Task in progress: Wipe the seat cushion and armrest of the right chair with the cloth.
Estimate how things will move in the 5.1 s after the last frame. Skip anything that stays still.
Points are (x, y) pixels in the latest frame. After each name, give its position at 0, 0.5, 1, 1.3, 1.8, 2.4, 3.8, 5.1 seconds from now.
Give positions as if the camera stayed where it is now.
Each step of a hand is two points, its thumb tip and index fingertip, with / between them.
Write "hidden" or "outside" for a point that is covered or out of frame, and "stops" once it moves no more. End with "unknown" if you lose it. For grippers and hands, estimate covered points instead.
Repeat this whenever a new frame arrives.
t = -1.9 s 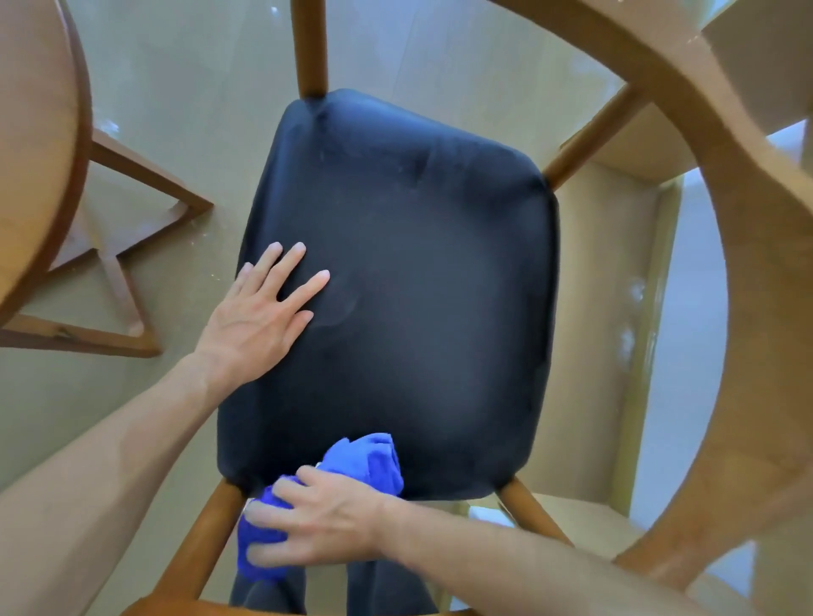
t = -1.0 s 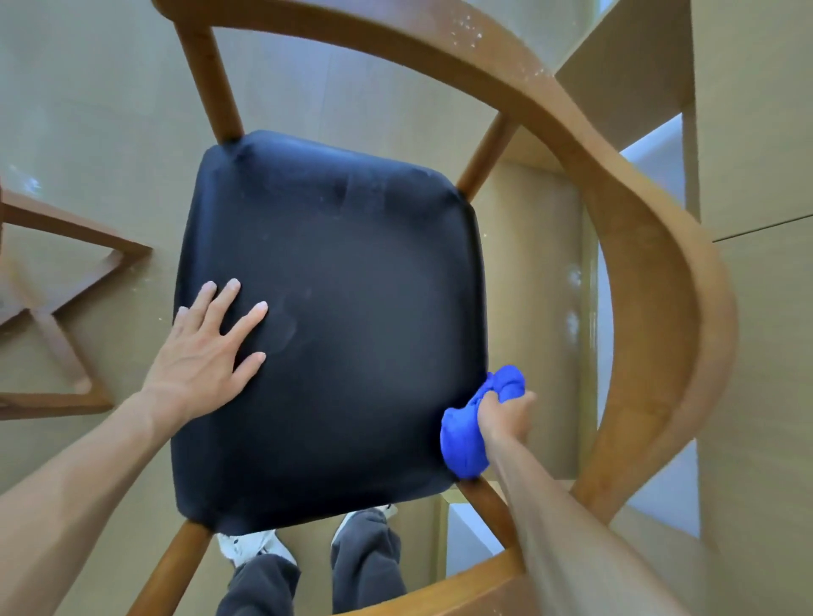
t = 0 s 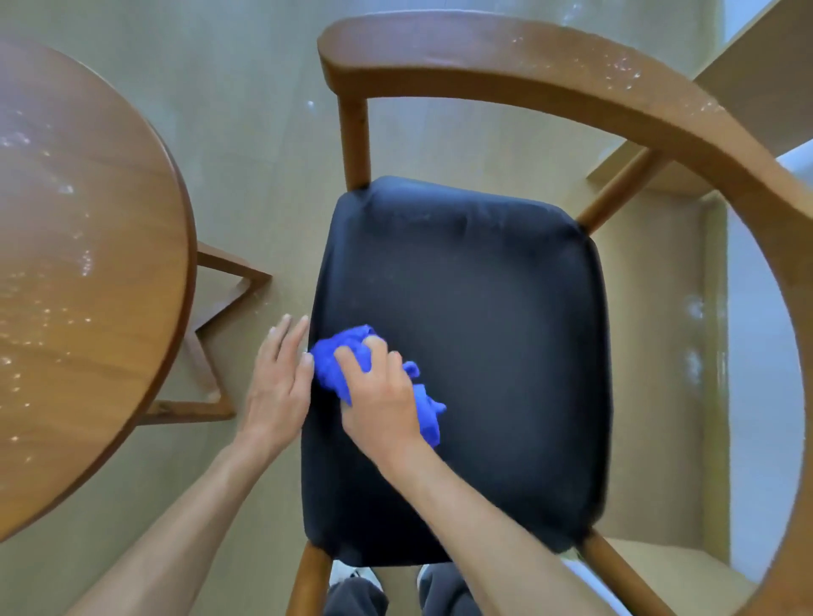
blue cleaning cloth: (375, 381) (457, 235) (538, 245) (365, 248) (454, 251) (477, 504) hidden hidden
left hand: (303, 353)/(304, 316) (332, 378)/(326, 338) (372, 376)/(355, 344) (373, 376)/(353, 342) (372, 374)/(355, 342) (324, 423)/(322, 373) unknown
right hand: (362, 397)/(350, 365) (458, 223)/(456, 187) (539, 246)/(521, 216) (349, 251)/(328, 223) (448, 247)/(440, 212) (472, 491)/(440, 449) unknown

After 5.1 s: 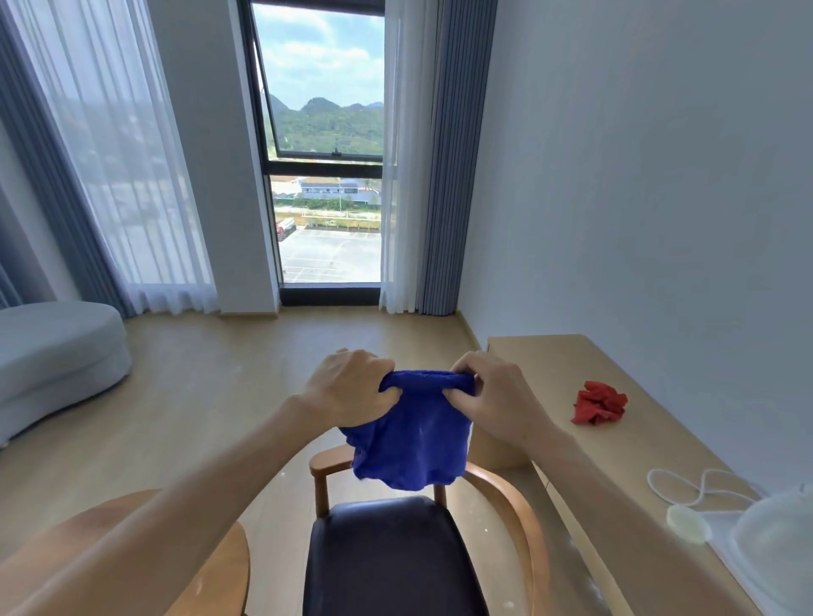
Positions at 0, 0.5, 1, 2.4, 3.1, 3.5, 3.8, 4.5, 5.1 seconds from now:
blue cleaning cloth: (412, 427) (408, 432) (431, 422) outside outside outside outside outside outside
left hand: (399, 375)/(387, 385) (397, 390)/(409, 392) (417, 445)/(421, 394) outside/(450, 610) outside outside outside outside outside
right hand: (448, 386)/(446, 382) (392, 428)/(416, 382) (458, 395)/(461, 366) outside outside outside outside outside outside

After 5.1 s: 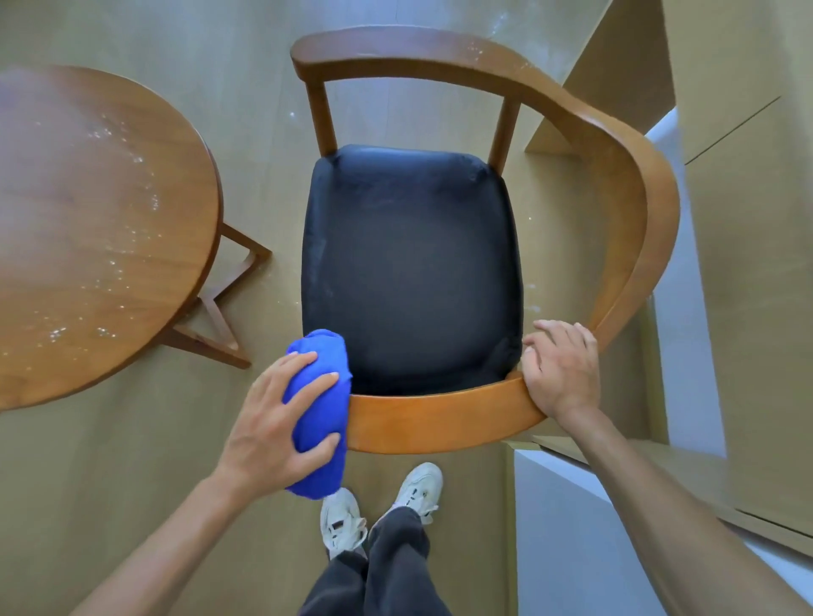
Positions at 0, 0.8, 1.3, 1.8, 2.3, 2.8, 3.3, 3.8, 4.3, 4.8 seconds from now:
blue cleaning cloth: (319, 411) (321, 415) (508, 399) (504, 395) (509, 388) (641, 236) (651, 220) (624, 133) (564, 95) (547, 98)
left hand: (332, 430)/(327, 380) (338, 428)/(325, 382) (554, 415)/(526, 378) (426, 377)/(407, 347) (422, 378)/(400, 361) (424, 379)/(401, 356) (551, 362)/(526, 338) (662, 270)/(678, 228) (662, 272)/(669, 254) (655, 199)/(670, 183)
right hand: (537, 349)/(529, 349) (537, 352)/(527, 348) (547, 334)/(526, 340) (472, 397)/(479, 372) (483, 390)/(482, 373) (620, 238)/(624, 211) (624, 218)/(645, 182) (601, 124)/(597, 97) (541, 107)/(532, 79) (533, 116)/(517, 86)

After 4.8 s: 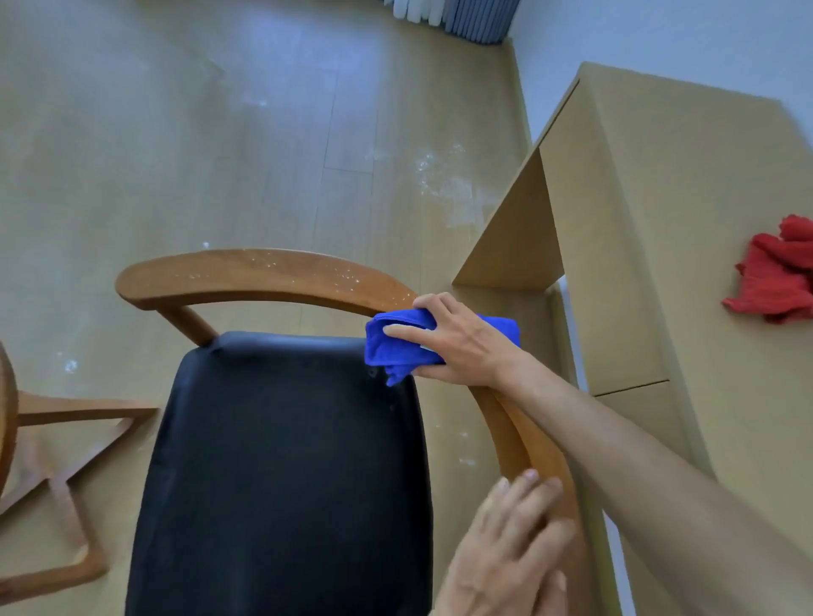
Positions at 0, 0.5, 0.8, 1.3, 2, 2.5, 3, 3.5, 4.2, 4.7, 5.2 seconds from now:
blue cleaning cloth: (432, 343) (447, 344) (389, 301) (183, 274) (86, 300) (132, 265) (374, 298) (146, 290) (239, 272) (255, 271) (285, 274)
left hand: (548, 545)/(565, 521) (484, 372)/(509, 332) (418, 310)/(417, 284) (210, 263)/(189, 239) (107, 282)/(92, 253) (135, 233)/(118, 211) (407, 283)/(414, 258) (143, 251)/(132, 235) (261, 258)/(256, 233) (285, 247)/(275, 232) (306, 265)/(302, 240)
right hand: (416, 364)/(398, 326) (481, 407)/(531, 362) (481, 391)/(510, 358) (419, 338)/(446, 299) (419, 335)/(442, 294) (418, 334)/(443, 295) (419, 335)/(441, 296) (417, 332)/(442, 292) (416, 335)/(442, 294) (415, 341)/(443, 298) (429, 349)/(446, 319)

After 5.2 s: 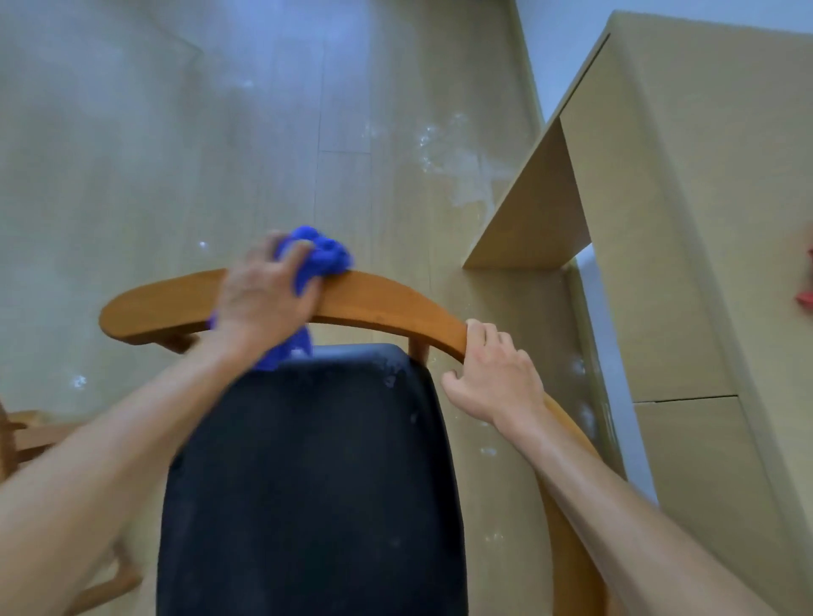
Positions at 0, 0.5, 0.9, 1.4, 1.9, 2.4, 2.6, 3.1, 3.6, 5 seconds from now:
blue cleaning cloth: (286, 292) (346, 295) (510, 386) (578, 467) (561, 446) (597, 501) (617, 539) (597, 495) outside hidden
left hand: (308, 281)/(301, 252) (379, 281)/(368, 265) (547, 381)/(537, 365) (627, 463)/(616, 440) (613, 439)/(603, 414) (652, 508)/(644, 474) (662, 571)/(648, 530) (651, 494)/(632, 460) outside unknown
right hand: (452, 365)/(469, 328) (455, 352)/(470, 311) (571, 512)/(618, 483) (577, 547)/(645, 519) outside outside outside outside outside unknown

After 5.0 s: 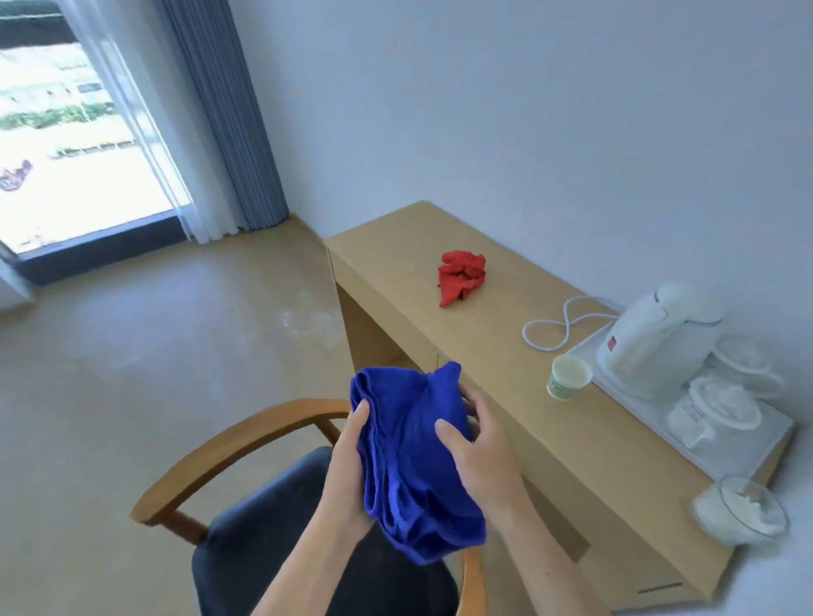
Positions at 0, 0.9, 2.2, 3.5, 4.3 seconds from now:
blue cleaning cloth: (414, 457) (387, 439) (464, 493) (481, 489) (460, 458)
left hand: (380, 403)/(412, 410) (353, 409)/(325, 401) (464, 446)/(452, 434) (419, 402)/(406, 385) (409, 407)/(401, 400)
right hand: (435, 419)/(441, 385) (439, 406)/(438, 375) (493, 513)/(499, 498) (471, 481)/(477, 460) (449, 443)/(459, 434)

